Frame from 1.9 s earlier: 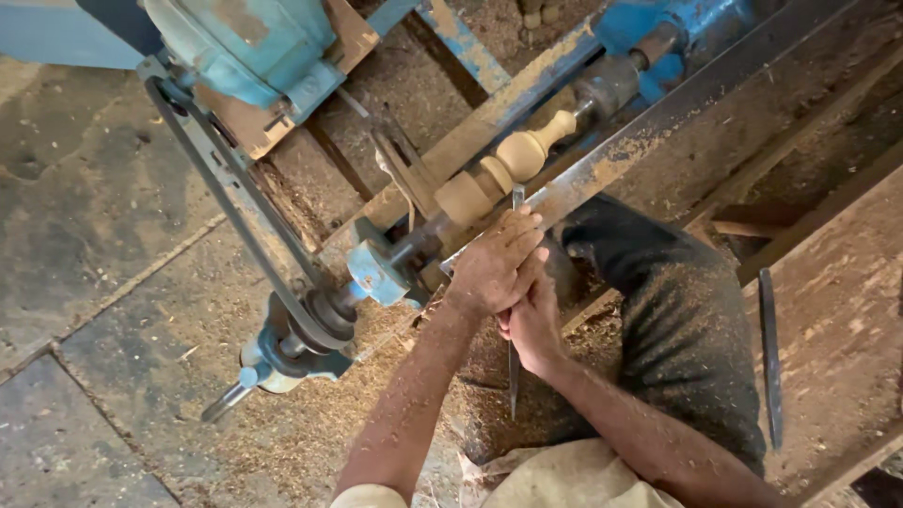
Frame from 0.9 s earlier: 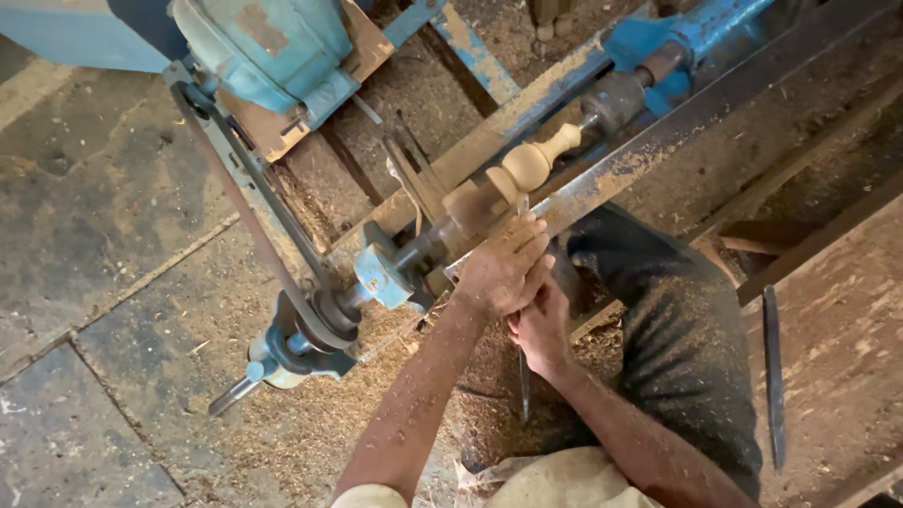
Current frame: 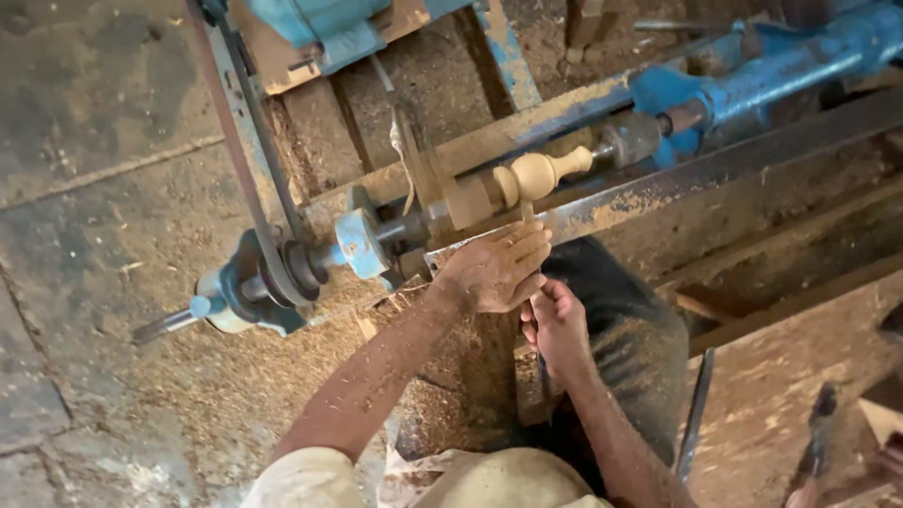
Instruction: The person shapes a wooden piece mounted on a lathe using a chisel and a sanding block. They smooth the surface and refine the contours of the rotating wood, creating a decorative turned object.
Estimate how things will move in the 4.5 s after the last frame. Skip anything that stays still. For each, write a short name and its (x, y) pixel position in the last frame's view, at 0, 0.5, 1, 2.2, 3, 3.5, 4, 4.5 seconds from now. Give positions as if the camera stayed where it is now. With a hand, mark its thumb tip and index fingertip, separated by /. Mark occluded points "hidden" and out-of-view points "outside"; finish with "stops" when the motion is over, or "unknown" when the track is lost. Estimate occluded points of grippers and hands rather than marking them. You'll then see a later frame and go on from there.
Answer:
narrow steel chisel with tapered tang: (538, 310) (559, 299) (590, 296) (682, 442) stops
flat dark steel chisel with rounded and pointed ends: (694, 416) (694, 416) (694, 416) (506, 329) (495, 329) (494, 327) (485, 325) (481, 324)
left hand: (539, 280)/(547, 246) (542, 285)/(555, 242) (562, 293)/(597, 263) (489, 294)/(511, 267) (486, 290)/(504, 266) (489, 288)/(505, 262) stops
right hand: (537, 294)/(528, 292) (554, 290)/(544, 283) (593, 300)/(592, 279) (502, 357)/(491, 352) (493, 372)/(508, 335) (492, 372)/(508, 333) (474, 371)/(496, 334) (471, 369)/(495, 333)

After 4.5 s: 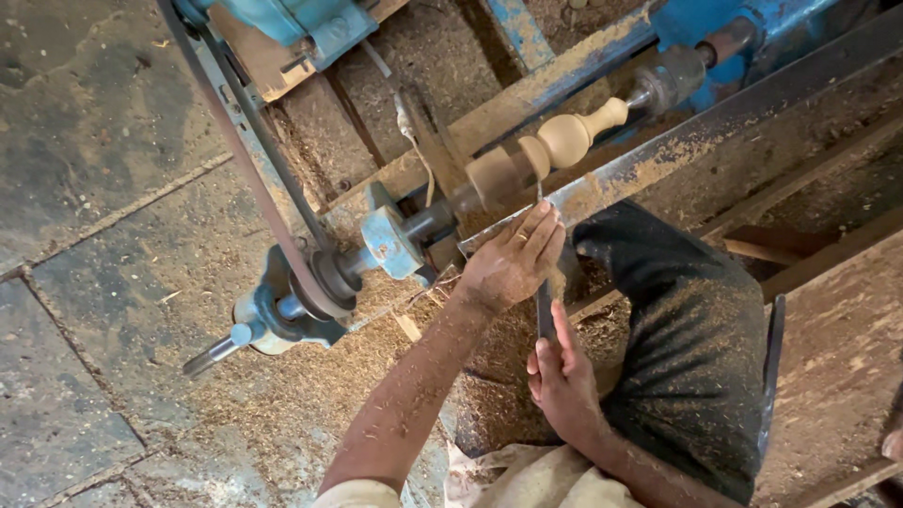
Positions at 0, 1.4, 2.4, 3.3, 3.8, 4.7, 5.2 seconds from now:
flat dark steel chisel with rounded and pointed ends: (545, 299) (537, 299) (541, 299) (547, 304) (557, 303) (749, 368) (733, 355)
left hand: (547, 259)/(556, 225) (546, 254)/(558, 216) (539, 253)/(551, 215) (539, 258)/(553, 220) (535, 259)/(554, 221) (531, 154)/(511, 140) (511, 133)/(497, 119)
right hand: (539, 346)/(555, 305) (528, 338)/(546, 300) (532, 333)/(547, 292) (538, 335)/(547, 293) (554, 336)/(559, 288) (736, 397)/(760, 371) (728, 390)/(744, 367)

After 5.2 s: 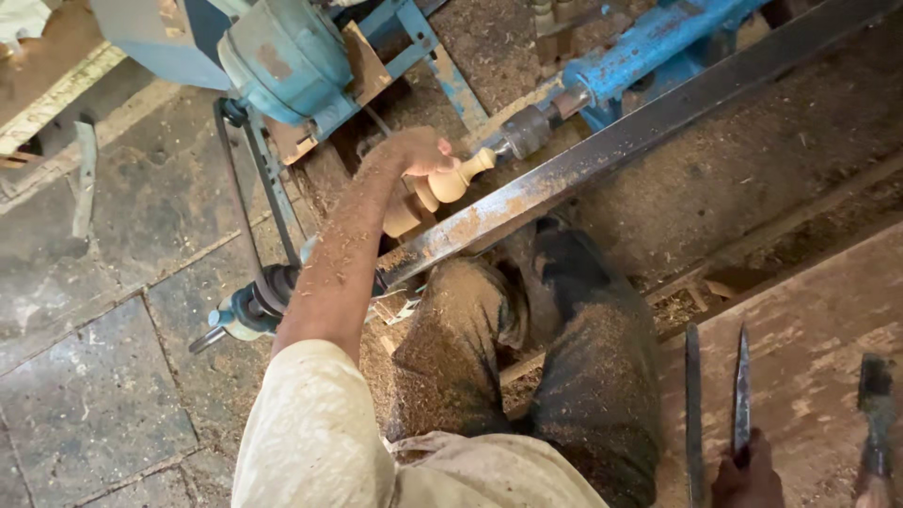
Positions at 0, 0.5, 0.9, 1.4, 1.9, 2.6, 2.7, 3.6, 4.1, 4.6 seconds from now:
flat dark steel chisel with rounded and pointed ends: (742, 416) (715, 379) (617, 288) (545, 265) (672, 397) (519, 250) (515, 248) (517, 243) stops
left hand: (453, 164)/(448, 155) (600, 355)/(612, 314) (626, 304)/(627, 311) (474, 268)/(516, 233) (493, 311)/(522, 281) (474, 242)/(504, 207) (477, 233)/(496, 201) (479, 234)/(491, 197) stops
right hand: (731, 457)/(756, 433) (753, 448)/(763, 422) (609, 336)/(618, 305) (571, 313)/(578, 299) (684, 418)/(707, 407) (545, 286)/(544, 280) (547, 292)/(546, 268) (548, 287)/(543, 254) (543, 283)/(541, 250) (542, 282)/(540, 249)

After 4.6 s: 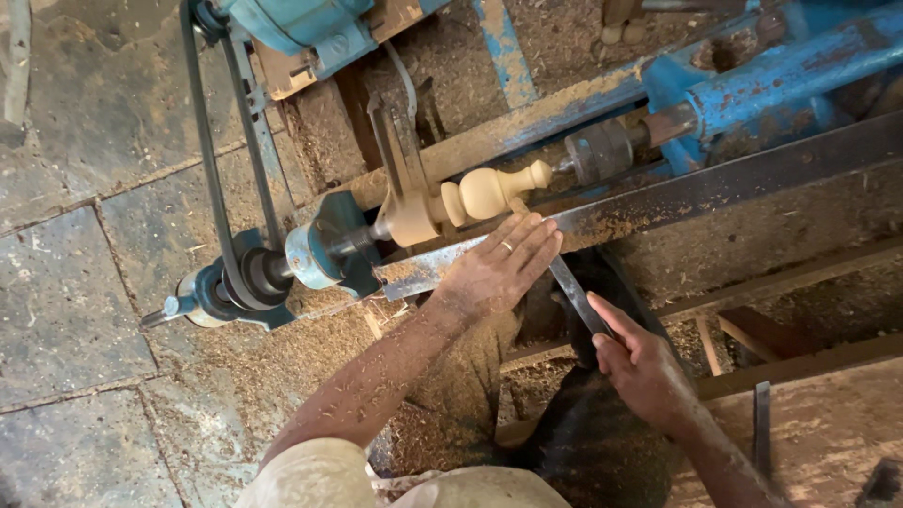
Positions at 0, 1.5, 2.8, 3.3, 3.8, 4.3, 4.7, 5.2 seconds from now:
flat dark steel chisel with rounded and pointed ends: (571, 286) (560, 300) (689, 419) (548, 303) (549, 297) (549, 298) (555, 297) (566, 294)
left hand: (530, 273)/(556, 232) (529, 267)/(552, 235) (511, 176)/(498, 176) (514, 281)/(550, 250) (524, 281)/(553, 249) stops
right hand: (594, 340)/(594, 294) (571, 346)/(573, 304) (676, 467)/(685, 430) (557, 355)/(564, 316) (559, 358)/(568, 319) (560, 353)/(571, 313) (565, 349)/(570, 308) (587, 344)/(589, 300)

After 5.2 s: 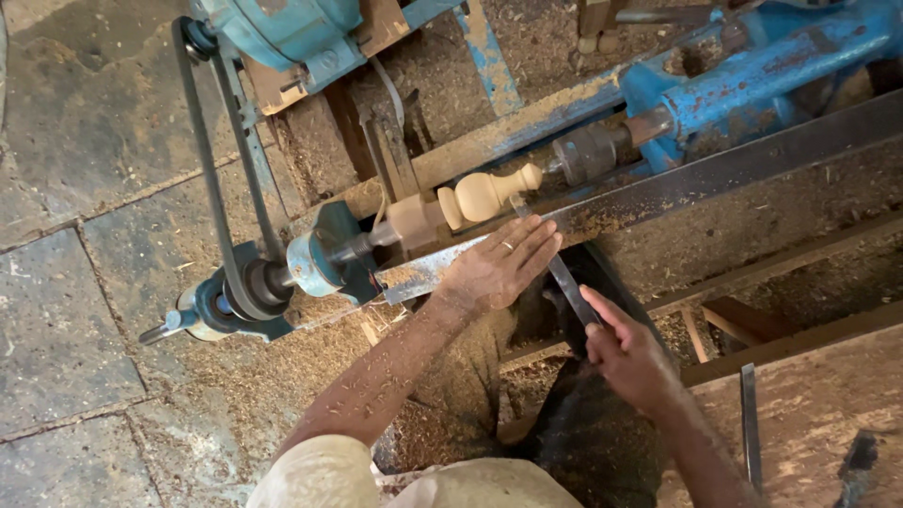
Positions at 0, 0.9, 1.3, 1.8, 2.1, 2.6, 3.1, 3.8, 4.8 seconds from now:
flat dark steel chisel with rounded and pointed ends: (569, 285) (594, 269) (706, 452) (651, 434) stops
red sandpaper strip: hidden hidden hidden hidden (848, 346) (860, 331) (871, 338) (541, 290) (554, 275)
left hand: (528, 270)/(555, 236) (521, 266)/(556, 230) (496, 194)/(493, 177) (523, 178)/(527, 163) (456, 209)/(460, 193) (473, 346)/(481, 314) (605, 360)/(597, 308) (484, 180)/(486, 176) (492, 187)/(508, 179)
right hand: (590, 332)/(588, 290) (631, 307)/(621, 273) (680, 435)/(688, 425) (703, 462)/(683, 472) (722, 415)/(718, 414) (846, 354)/(860, 358) (740, 387)/(734, 376) (504, 229)/(510, 201) (517, 230)/(522, 194)

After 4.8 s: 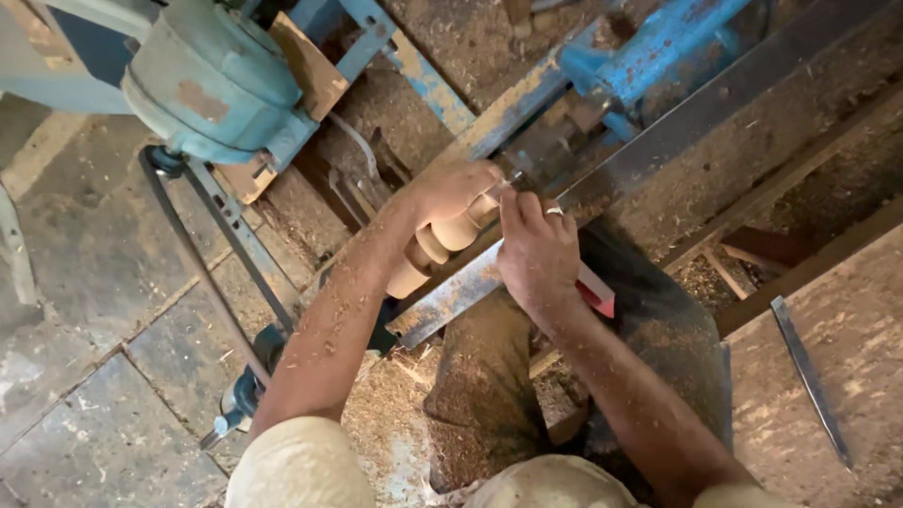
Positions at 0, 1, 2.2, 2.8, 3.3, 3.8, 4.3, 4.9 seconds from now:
red sandpaper strip: (564, 265) (552, 273) (543, 246) (530, 256) (529, 282) (535, 279) (530, 284) (521, 278)
left hand: (484, 202)/(497, 190) (484, 198)/(493, 193) (491, 182)/(493, 168) (494, 178)/(495, 162) (479, 209)/(470, 188) (484, 194)/(482, 187) (481, 201)/(474, 192) (474, 214)/(480, 184)
right hand: (516, 235)/(509, 201) (512, 248)/(501, 214) (507, 215)/(519, 218) (507, 208)/(525, 209) (482, 220)/(508, 228) (483, 227)/(502, 224) (485, 223)/(504, 228) (487, 207)/(509, 221)

